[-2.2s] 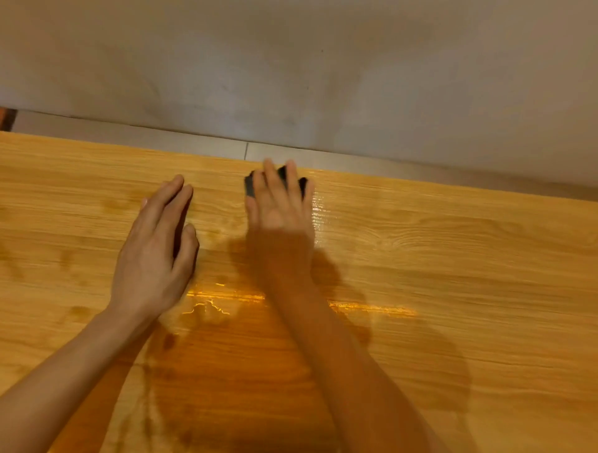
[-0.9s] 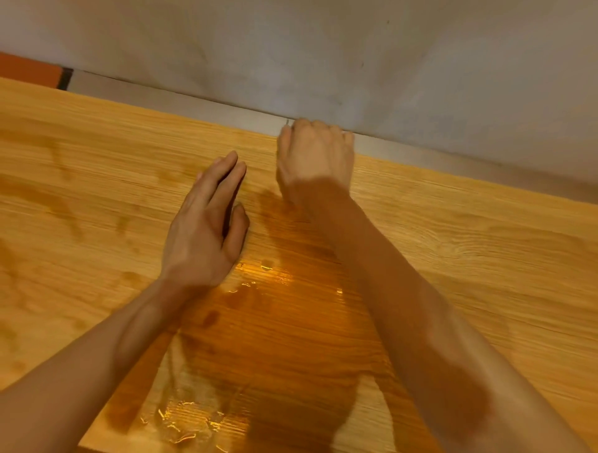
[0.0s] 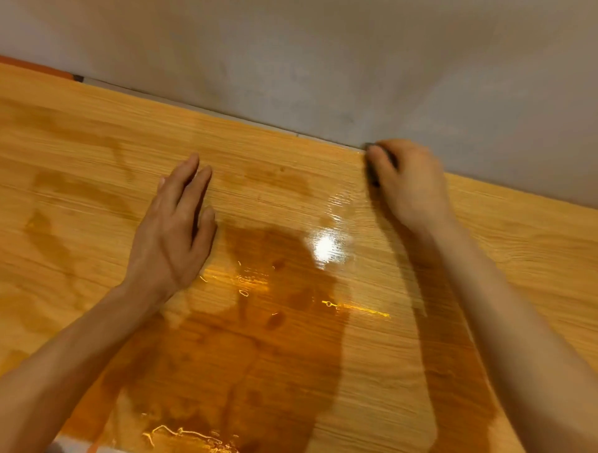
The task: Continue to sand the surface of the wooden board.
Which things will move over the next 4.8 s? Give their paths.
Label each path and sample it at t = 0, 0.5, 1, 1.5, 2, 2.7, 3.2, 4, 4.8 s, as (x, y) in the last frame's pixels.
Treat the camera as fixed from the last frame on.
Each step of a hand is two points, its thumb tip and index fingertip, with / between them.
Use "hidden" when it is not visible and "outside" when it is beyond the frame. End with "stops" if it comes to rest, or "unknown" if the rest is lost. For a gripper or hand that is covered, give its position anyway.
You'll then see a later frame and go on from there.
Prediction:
dark gray sanding pad: (378, 157) (362, 151) (345, 145) (258, 235) (244, 253) (300, 216) (316, 232) (364, 180) (302, 292)
left hand: (207, 205)/(201, 169) (205, 204)/(199, 168) (205, 203)/(201, 162) (204, 202)/(201, 164) (203, 202)/(201, 162) (204, 202)/(200, 163) (202, 203)/(202, 164) (204, 201)/(201, 164) (177, 301)/(173, 252)
right hand: (376, 142)/(374, 158) (246, 111)/(250, 127) (355, 131)/(350, 155) (238, 253)/(247, 221) (222, 272)/(230, 238) (279, 228)/(289, 197) (296, 244)/(305, 214) (349, 184)/(363, 163) (275, 297)/(283, 268)

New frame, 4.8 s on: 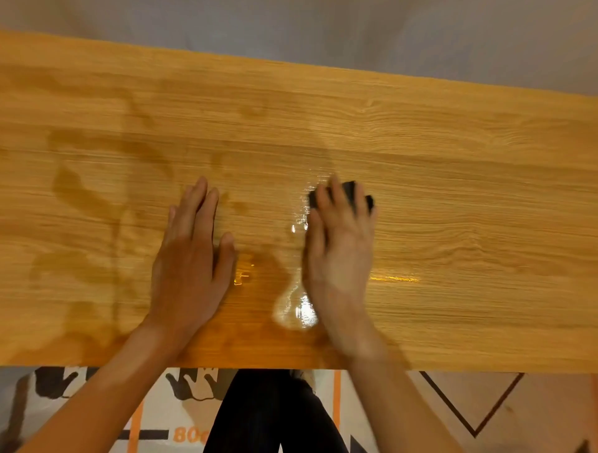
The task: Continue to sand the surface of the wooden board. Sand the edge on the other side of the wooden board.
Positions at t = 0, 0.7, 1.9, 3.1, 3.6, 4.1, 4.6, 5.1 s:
dark gray sanding pad: (341, 199) (325, 231) (427, 293) (432, 353) (405, 367) (302, 355) (182, 343) (222, 352)
left hand: (226, 229)/(210, 188) (226, 230)/(209, 189) (211, 229)/(210, 193) (181, 263)/(177, 220) (179, 265)/(177, 221) (180, 264)/(177, 218) (73, 264)/(73, 222) (75, 262)/(76, 220)
right hand: (318, 207)/(318, 184) (301, 254)/(304, 219) (405, 298)/(416, 269) (426, 357)/(433, 326) (383, 370)/(400, 348) (292, 368)/(293, 344) (181, 351)/(163, 338) (208, 371)/(206, 334)

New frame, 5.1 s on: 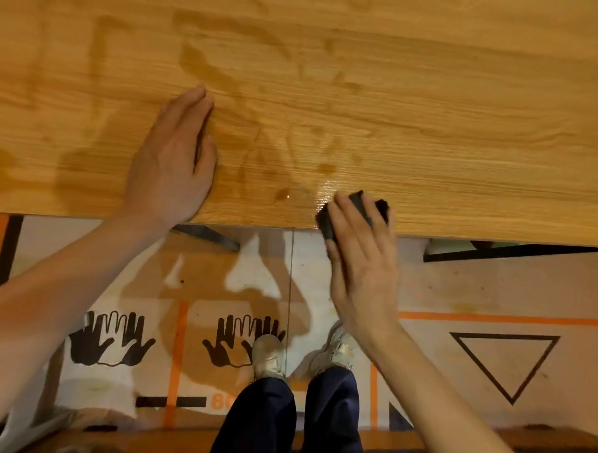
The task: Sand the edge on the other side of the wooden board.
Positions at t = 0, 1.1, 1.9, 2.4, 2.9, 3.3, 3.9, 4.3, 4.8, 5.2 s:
dark gray sanding pad: (352, 215) (333, 187) (294, 103) (268, 109) (268, 75) (269, 65) (280, 55) (391, 65) (383, 33) (240, 5)
left hand: (208, 128)/(203, 94) (209, 132)/(204, 95) (209, 133)/(205, 94) (209, 137)/(208, 99) (207, 135)/(206, 101) (202, 118)/(203, 89) (182, 34)/(180, 3) (179, 34)/(180, 1) (181, 35)/(182, 4) (184, 40)/(187, 12)
right hand: (338, 235)/(335, 199) (312, 209)/(308, 174) (274, 120)/(272, 96) (245, 126)/(240, 107) (247, 94)/(244, 72) (248, 78)/(246, 65) (256, 60)/(262, 42) (371, 60)/(384, 52) (359, 37)/(365, 25) (220, 13)/(223, 2)

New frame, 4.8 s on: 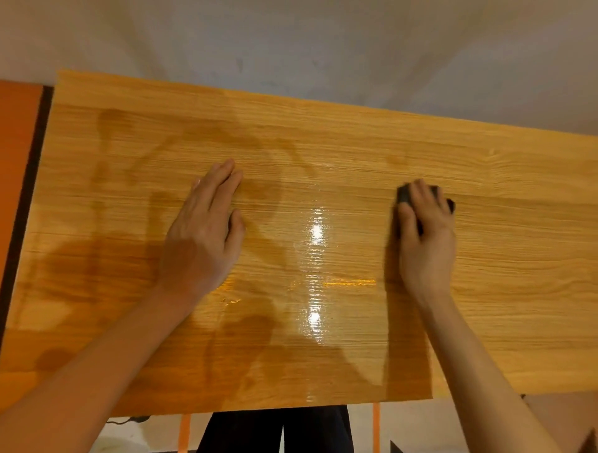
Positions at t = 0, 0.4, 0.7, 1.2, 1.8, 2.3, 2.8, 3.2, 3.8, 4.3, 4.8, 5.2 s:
dark gray sanding pad: (424, 203) (290, 172) (439, 183) (391, 209) (405, 176) (377, 141) (329, 143) (288, 92) (289, 92) (301, 94) (313, 96) (235, 90)
left hand: (233, 206)/(232, 172) (235, 209)/(235, 173) (241, 193)/(239, 158) (243, 147)/(232, 113) (246, 144)/(236, 110) (244, 144)/(234, 113) (245, 145)/(233, 112) (242, 143)/(232, 110) (245, 144)/(232, 111) (246, 145)/(232, 113) (175, 161)/(158, 125) (140, 170)/(118, 134)
right hand: (402, 205)/(405, 184) (272, 186)/(271, 166) (422, 184)/(424, 165) (373, 228)/(367, 199) (386, 191)/(388, 161) (360, 157)/(359, 132) (310, 161)/(309, 134) (274, 92)/(276, 80) (282, 75)/(288, 98) (310, 79)/(311, 97) (320, 85)/(317, 91) (244, 67)/(249, 85)

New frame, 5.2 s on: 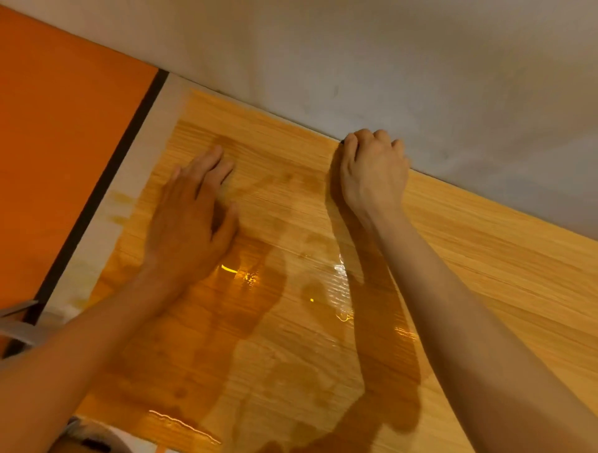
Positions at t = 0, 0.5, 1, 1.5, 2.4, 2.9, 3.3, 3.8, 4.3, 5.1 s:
dark gray sanding pad: (344, 144) (413, 167) (305, 167) (310, 187) (376, 181) (395, 192) (306, 216) (349, 269) (380, 303) (244, 296)
left hand: (234, 202)/(224, 161) (233, 202)/(228, 161) (233, 203)/(228, 161) (233, 202)/(228, 161) (232, 199)/(226, 159) (231, 199)/(226, 158) (233, 198)/(225, 158) (232, 198)/(226, 158) (195, 291)/(196, 244) (195, 288)/(196, 244)
right hand: (362, 129)/(358, 141) (424, 157)/(409, 168) (281, 186)/(289, 161) (286, 197)/(299, 174) (355, 185)/(370, 165) (378, 193)/(389, 173) (278, 223)/(296, 199) (324, 276)/(342, 248) (358, 309)/(376, 278) (209, 314)/(229, 274)

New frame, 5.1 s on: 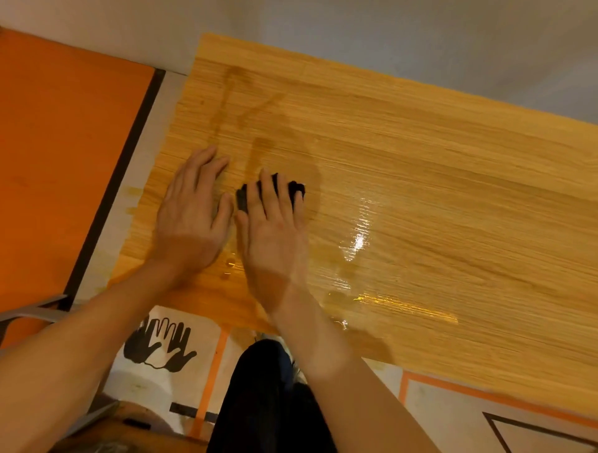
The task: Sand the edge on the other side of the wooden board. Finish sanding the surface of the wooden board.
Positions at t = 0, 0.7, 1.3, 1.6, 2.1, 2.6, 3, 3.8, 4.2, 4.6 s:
dark gray sanding pad: (270, 193) (296, 221) (320, 256) (374, 276) (456, 342) (365, 322) (285, 312) (334, 339) (196, 289) (280, 311)
left hand: (227, 191)/(223, 157) (225, 190)/(221, 156) (226, 190)/(222, 157) (222, 224)/(219, 185) (215, 234)/(217, 198) (215, 234)/(216, 198) (215, 235)/(216, 199) (195, 231)/(196, 192) (176, 220)/(187, 190) (177, 222)/(185, 190)
right hand: (243, 205)/(255, 180) (274, 237)/(281, 210) (296, 269)/(307, 236) (350, 279)/(370, 254) (438, 339)/(457, 313) (355, 330)/(361, 296) (266, 331)/(274, 298) (318, 348)/(320, 321) (181, 309)/(184, 282) (259, 325)/(270, 289)

